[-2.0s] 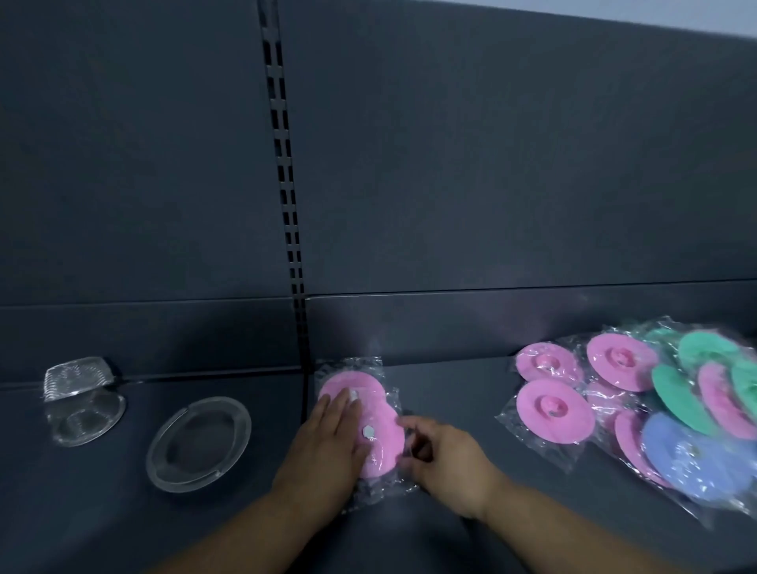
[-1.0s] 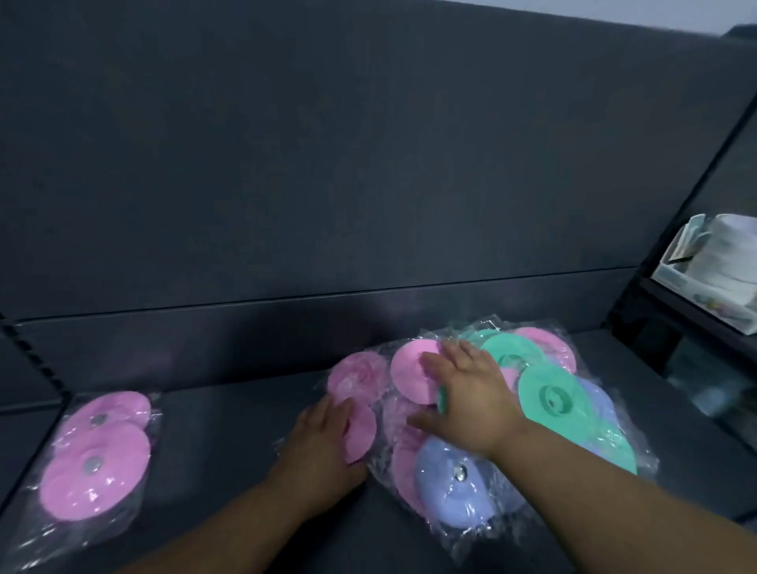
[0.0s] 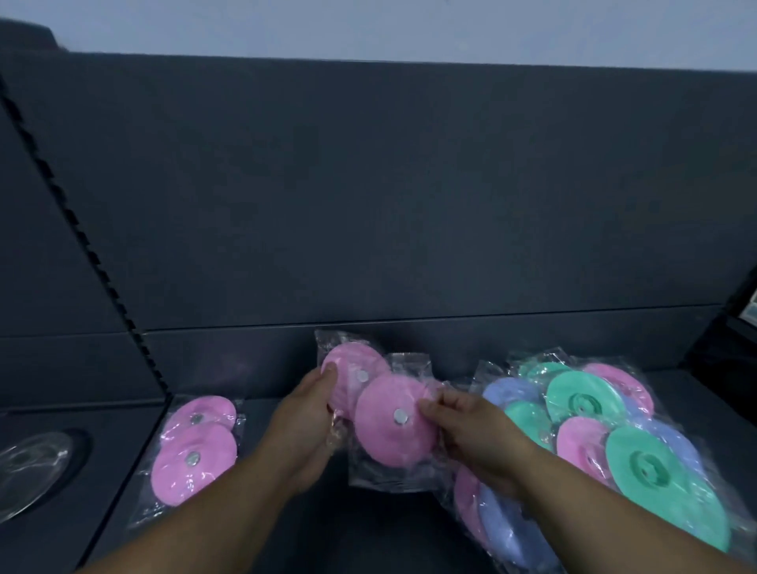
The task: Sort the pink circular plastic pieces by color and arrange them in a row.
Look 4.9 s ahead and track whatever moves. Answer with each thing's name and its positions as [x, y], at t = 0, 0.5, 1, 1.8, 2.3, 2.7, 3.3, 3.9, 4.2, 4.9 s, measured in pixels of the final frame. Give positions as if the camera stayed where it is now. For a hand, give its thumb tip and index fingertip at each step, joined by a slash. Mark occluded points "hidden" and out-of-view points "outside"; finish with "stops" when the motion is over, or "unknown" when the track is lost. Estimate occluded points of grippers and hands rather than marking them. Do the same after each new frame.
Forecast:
wrapped pink lid: [356, 376] [326, 393] [310, 400] [261, 458] [144, 518] [126, 525] [126, 514] [156, 497] [156, 493] [142, 500]
wrapped pink lid: [396, 419] [343, 442] [334, 443] [287, 512] outside outside [133, 565] [151, 550] [154, 551] [136, 558]
wrapped pink lid: [418, 401] [414, 402] [402, 386] [348, 514] outside outside outside outside outside outside
left hand: [338, 365]/[358, 365] [329, 418]/[325, 390] [317, 420]/[312, 399] [271, 490]/[266, 458] [151, 543]/[160, 509] [107, 549]/[125, 497] [114, 549]/[117, 487] [130, 456]/[132, 431] [141, 448]/[157, 428] outside/[141, 480]
right hand: [417, 404]/[420, 419] [406, 394]/[434, 364] [402, 390]/[405, 379] [366, 523]/[350, 506] [237, 542]/[237, 523] outside/[223, 513] outside/[169, 489] [197, 463]/[226, 429] [179, 483]/[211, 432] outside/[187, 547]

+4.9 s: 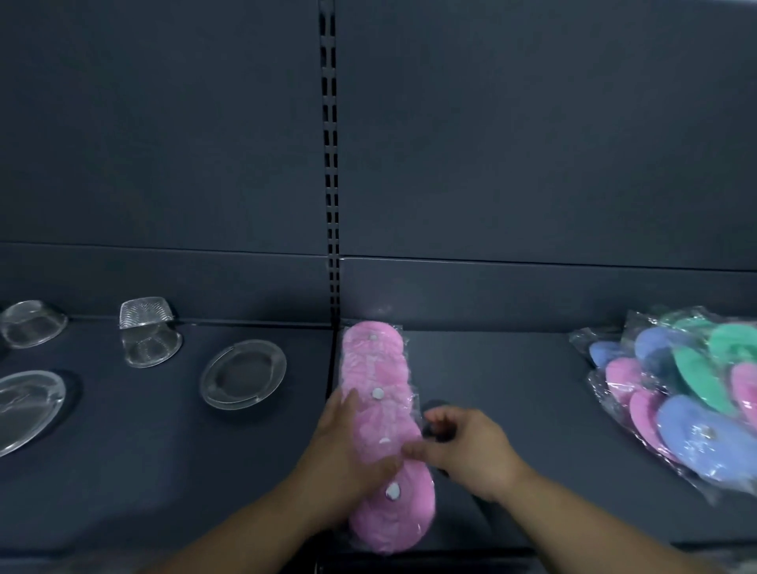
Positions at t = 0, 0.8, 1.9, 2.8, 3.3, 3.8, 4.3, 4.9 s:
wrapped pink lid: [386, 438] hidden hidden hidden hidden hidden [362, 434] [362, 434]
wrapped pink lid: [393, 497] [363, 480] stops
wrapped pink lid: [746, 392] [746, 392] [756, 398] [750, 303] [713, 356] [719, 344] [656, 329] [497, 377]
wrapped pink lid: outside outside outside outside [751, 345] outside [675, 301] [493, 346]
left hand: [404, 456]/[362, 381] [430, 428]/[402, 356] outside/[746, 342] outside/[756, 293] [741, 368]/[698, 324] [728, 340]/[706, 332] [645, 321]/[648, 326] [487, 366]/[467, 350]
right hand: [399, 451]/[420, 435] [470, 415]/[488, 377] outside outside outside/[756, 309] outside [698, 318]/[691, 322] [507, 367]/[496, 365]

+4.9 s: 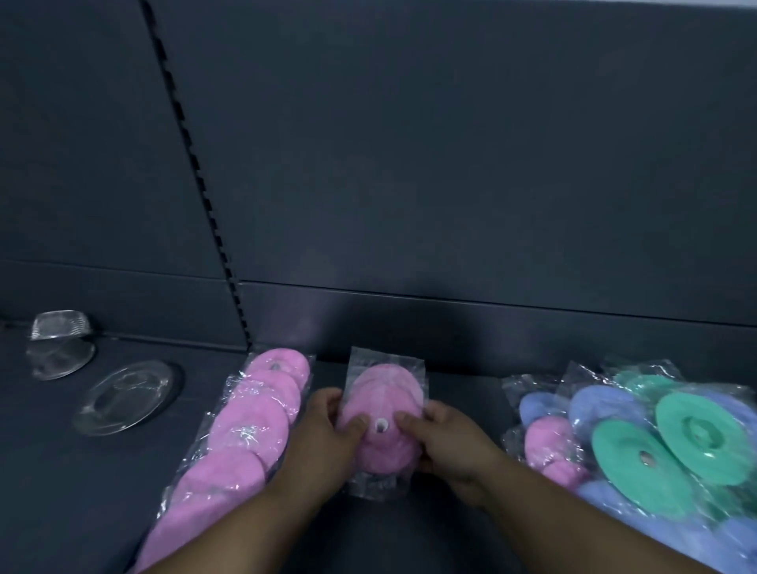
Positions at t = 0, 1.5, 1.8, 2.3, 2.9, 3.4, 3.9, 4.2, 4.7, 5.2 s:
wrapped pink lid: [381, 428] [366, 412] stops
wrapped pink lid: [388, 391] [375, 373] stops
wrapped pink lid: [550, 440] [550, 440] [568, 441] [563, 332] [606, 411] [575, 402] [578, 410] [590, 417] [487, 404] [486, 394]
wrapped pink lid: [565, 475] [565, 475] [592, 509] [607, 401] [694, 512] [659, 429] [647, 468] [636, 490] [536, 456] [540, 446]
wrapped blue lid: [692, 567] [692, 567] [692, 567] [692, 567] [692, 567] [692, 567] [692, 567] [692, 567] [669, 573] [680, 488]
left hand: [367, 415]/[350, 394] [561, 476]/[513, 404] [575, 465]/[558, 431] [568, 358]/[559, 349] [586, 412]/[596, 421] [595, 444]/[608, 415] [585, 446]/[588, 403] [604, 447]/[598, 407] [509, 428]/[493, 397] [507, 419]/[490, 388]
right hand: [393, 417]/[388, 413] [582, 488]/[587, 403] [653, 492]/[639, 408] [676, 443]/[666, 392] [668, 466]/[676, 472] [636, 463]/[647, 464] [632, 439]/[654, 384] [621, 452]/[613, 451] outside/[612, 469] [668, 437]/[684, 427]

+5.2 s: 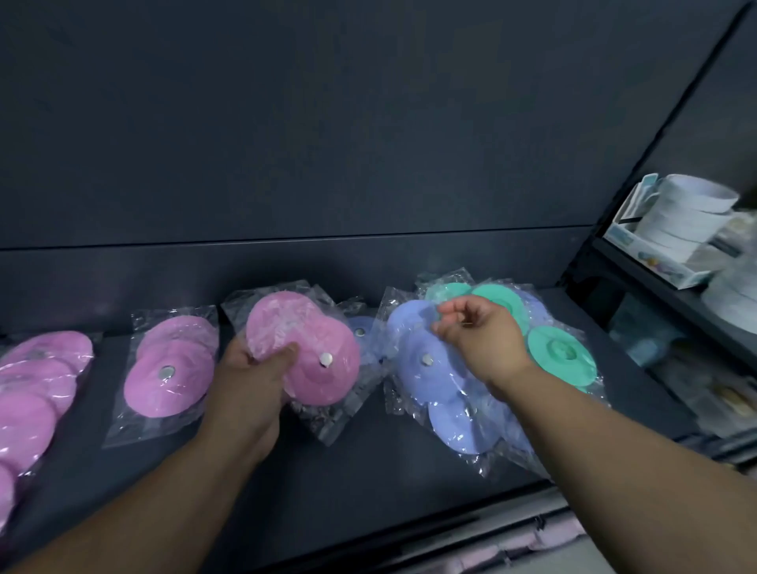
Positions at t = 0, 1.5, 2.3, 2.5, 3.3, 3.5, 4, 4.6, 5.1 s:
wrapped pink lid: [283, 327] [305, 288] [309, 286] [307, 278] [272, 341] [205, 387] [157, 396] [162, 403] [172, 403]
wrapped pink lid: [321, 360] [338, 317] [344, 312] [343, 306] [306, 381] [242, 432] [184, 436] [173, 438] [184, 449]
wrapped pink lid: hidden [430, 300] [451, 239] [444, 309] [426, 292] [323, 373] [158, 484] [79, 521] [95, 531]
left hand: [297, 345]/[283, 320] [324, 298]/[311, 282] [329, 296]/[322, 287] [327, 287]/[320, 282] [282, 361]/[272, 342] [213, 411]/[202, 389] [131, 412]/[125, 390] [132, 438]/[103, 393] [149, 420]/[118, 369]
right hand: [433, 327]/[439, 315] [412, 302]/[404, 294] [436, 243]/[443, 246] [438, 343]/[443, 343] [414, 289]/[416, 277] [346, 355]/[340, 367] [222, 467]/[231, 483] [163, 467]/[188, 426] [169, 400]/[194, 367]

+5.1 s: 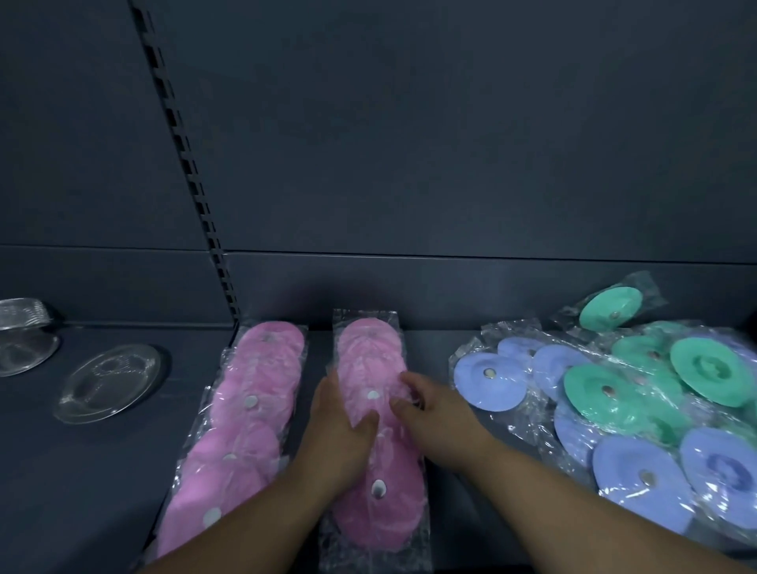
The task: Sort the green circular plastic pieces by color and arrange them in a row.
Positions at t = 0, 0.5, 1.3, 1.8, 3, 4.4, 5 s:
wrapped pink lid: [382, 439] [357, 428] stops
wrapped pink lid: [380, 495] hidden hidden hidden [373, 480] stops
wrapped green lid: [604, 396] [604, 396] [604, 396] [695, 385] [656, 397] [573, 420] [491, 383]
wrapped green lid: [712, 370] [712, 370] [734, 373] outside [676, 382] [542, 370] [473, 348]
left hand: [375, 407]/[341, 359] [496, 408]/[474, 341] [692, 397]/[617, 341] [724, 385]/[655, 335] [642, 374]/[636, 377] [553, 370]/[538, 363] [496, 383]/[450, 345]
right hand: [391, 392]/[398, 366] [539, 393]/[546, 348] [741, 377]/[723, 336] outside [686, 395]/[697, 331] [576, 396]/[562, 384] [495, 378]/[493, 347]

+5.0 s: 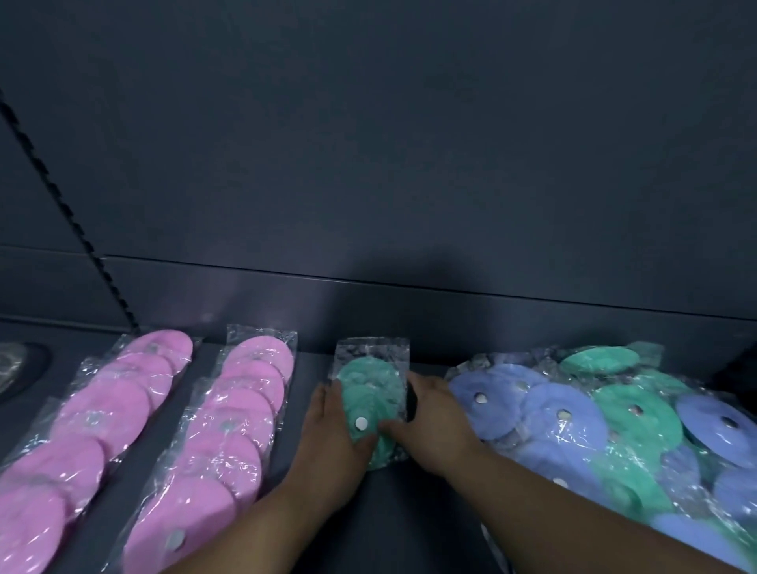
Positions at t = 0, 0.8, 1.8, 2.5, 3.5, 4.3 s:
wrapped green lid: hidden hidden outside [678, 521] [613, 466] [502, 404]
wrapped green lid: outside outside outside outside outside [544, 473]
left hand: [376, 425]/[340, 376] [592, 457]/[545, 381] outside/[747, 492] [695, 542]/[592, 439] [596, 462]/[592, 445] [510, 425]/[501, 398]
right hand: [378, 420]/[391, 382] [650, 443]/[653, 406] outside outside outside [613, 358]/[636, 319]

